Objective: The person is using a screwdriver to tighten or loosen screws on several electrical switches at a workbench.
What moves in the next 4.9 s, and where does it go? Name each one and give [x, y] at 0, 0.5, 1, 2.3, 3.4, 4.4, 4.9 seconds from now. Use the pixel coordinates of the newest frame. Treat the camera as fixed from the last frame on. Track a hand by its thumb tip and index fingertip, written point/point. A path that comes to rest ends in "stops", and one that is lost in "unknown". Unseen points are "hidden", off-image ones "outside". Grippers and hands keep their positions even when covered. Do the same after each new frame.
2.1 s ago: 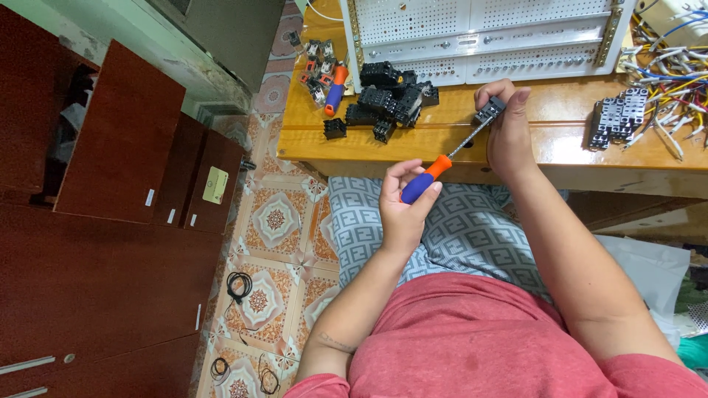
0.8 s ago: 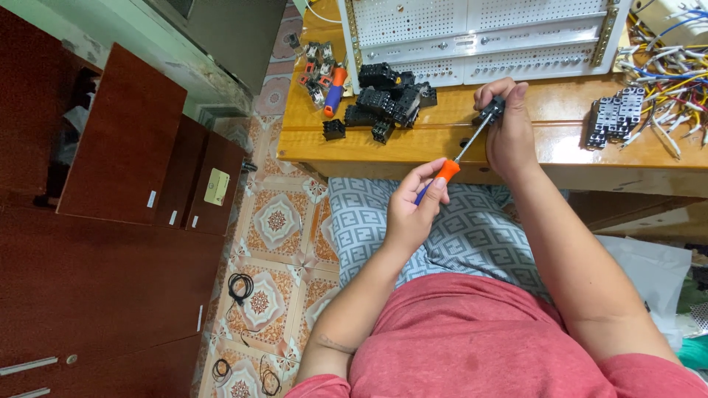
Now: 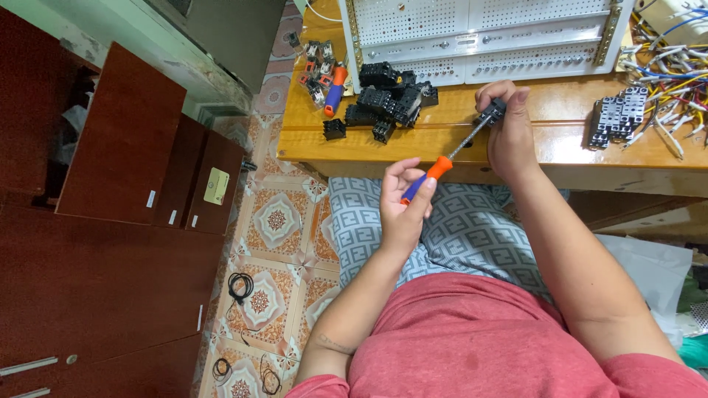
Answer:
orange and blue screwdriver: [440, 167] [440, 168] [438, 170] [400, 159] [375, 158] [393, 159] [391, 123]
black relay socket block: [493, 112] [492, 113] [488, 115] [485, 96] [392, 79] stops
black relay socket block: [604, 122] [604, 122] [604, 122] [604, 122] [604, 122] [515, 108] [467, 107]
left hand: [431, 179]/[414, 161] [428, 180]/[406, 160] [415, 172]/[408, 156] [385, 167]/[387, 166] [366, 172]/[368, 171] [390, 181]/[387, 169] [371, 124]/[350, 103]
right hand: [529, 95]/[482, 110] [529, 95]/[482, 111] [526, 98]/[477, 113] [468, 111]/[484, 83] [498, 87]/[519, 71] [496, 140]/[536, 87] [476, 94]/[458, 81]

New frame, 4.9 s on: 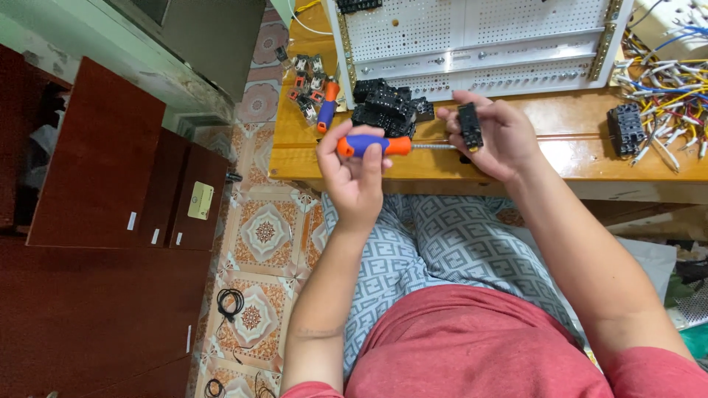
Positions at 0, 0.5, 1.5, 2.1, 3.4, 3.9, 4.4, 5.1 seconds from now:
orange and blue screwdriver: [396, 146] [422, 117] [451, 93] [462, 89] [468, 92] [466, 89] [472, 93] [475, 93]
black relay socket block: [469, 125] [479, 129] [481, 127] stops
left hand: [375, 147]/[352, 125] [406, 113]/[381, 79] [432, 72]/[427, 29] [429, 61]/[447, 24] [454, 55]/[453, 29] [438, 55]/[454, 25] [471, 65]/[466, 28] [454, 68]/[470, 27]
right hand: [476, 110]/[457, 96] [477, 107]/[466, 102] [480, 103]/[475, 106] stops

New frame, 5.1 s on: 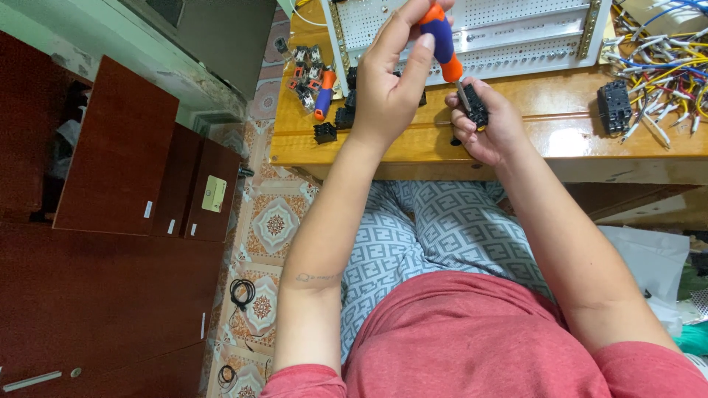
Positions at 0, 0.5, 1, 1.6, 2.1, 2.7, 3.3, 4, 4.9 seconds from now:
orange and blue screwdriver: [448, 63] [450, 65] [453, 67] [448, 61] [459, 53] [463, 56] stops
left hand: [427, 39]/outside [454, 44]/[446, 3] [455, 51]/[447, 8] [442, 50]/[422, 11] [444, 14]/outside [461, 17]/[455, 5] [452, 23]/[463, 11] [454, 23]/[462, 16] [459, 25]/[465, 25]

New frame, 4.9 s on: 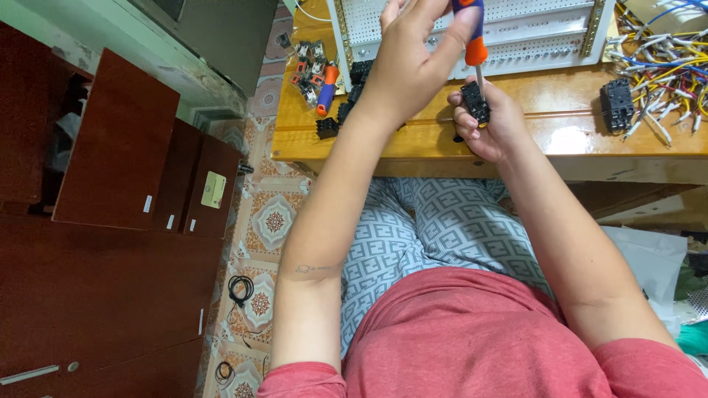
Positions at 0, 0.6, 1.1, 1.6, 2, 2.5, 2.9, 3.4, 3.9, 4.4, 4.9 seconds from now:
orange and blue screwdriver: [475, 48] [467, 54] [472, 55] [462, 54] [464, 52] [468, 53] [471, 53] [472, 58] [461, 64] [431, 97] [436, 83]
left hand: [467, 17]/[472, 18] [479, 19]/[462, 18] [474, 39]/[484, 10] [447, 23]/[461, 7] [446, 25]/outside [474, 34]/outside [466, 25]/outside [480, 46]/[469, 3] [478, 70]/[469, 4] [432, 93]/[406, 47] [419, 60]/[406, 10]
right hand: [473, 80]/[471, 84] [472, 78]/[469, 84] [473, 77]/[466, 82] [471, 82]/[466, 84] [470, 81]/[467, 84] [468, 83]/[464, 83] [469, 84]/[466, 84] [469, 78]/[461, 85] [468, 83]/[459, 101] [472, 80]/[466, 87] [464, 84]/[460, 91]

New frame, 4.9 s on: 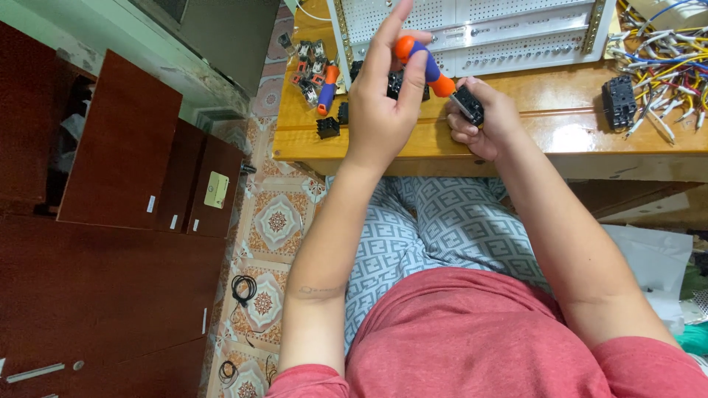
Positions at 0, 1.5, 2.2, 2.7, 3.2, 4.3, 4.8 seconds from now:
left hand: [419, 58]/[405, 7] [422, 59]/[406, 24] [404, 48]/outside [414, 42]/[414, 2] [425, 44]/[418, 8] [432, 52]/[425, 19] [437, 67]/[442, 26]

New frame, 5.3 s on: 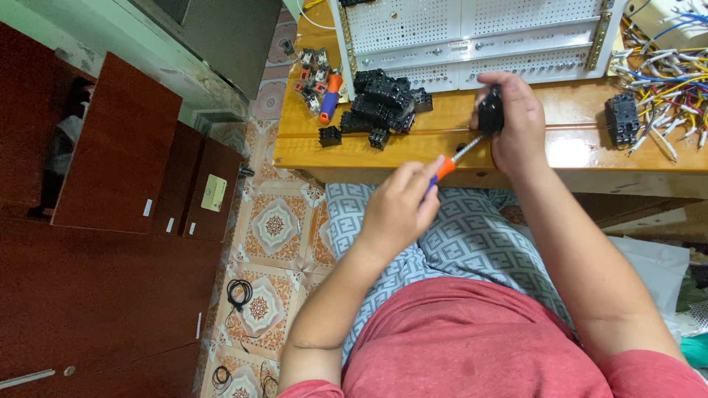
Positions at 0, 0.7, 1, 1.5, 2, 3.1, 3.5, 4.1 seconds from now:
orange and blue screwdriver: [445, 169] [454, 179] [456, 181] [450, 179] [446, 185] stops
black relay socket block: [490, 112] [513, 120] [514, 119] [513, 120] [515, 127] stops
left hand: [433, 190]/[440, 158] [444, 201]/[447, 176] [447, 202]/[450, 178] [441, 201]/[438, 181] [420, 187]/[438, 183] [444, 203]/[425, 179] [448, 203]/[427, 179] [428, 189]/[431, 174]
right hand: [507, 80]/[483, 81] [566, 85]/[507, 104] [566, 85]/[508, 102] [563, 87]/[512, 106] [564, 97]/[510, 120] stops

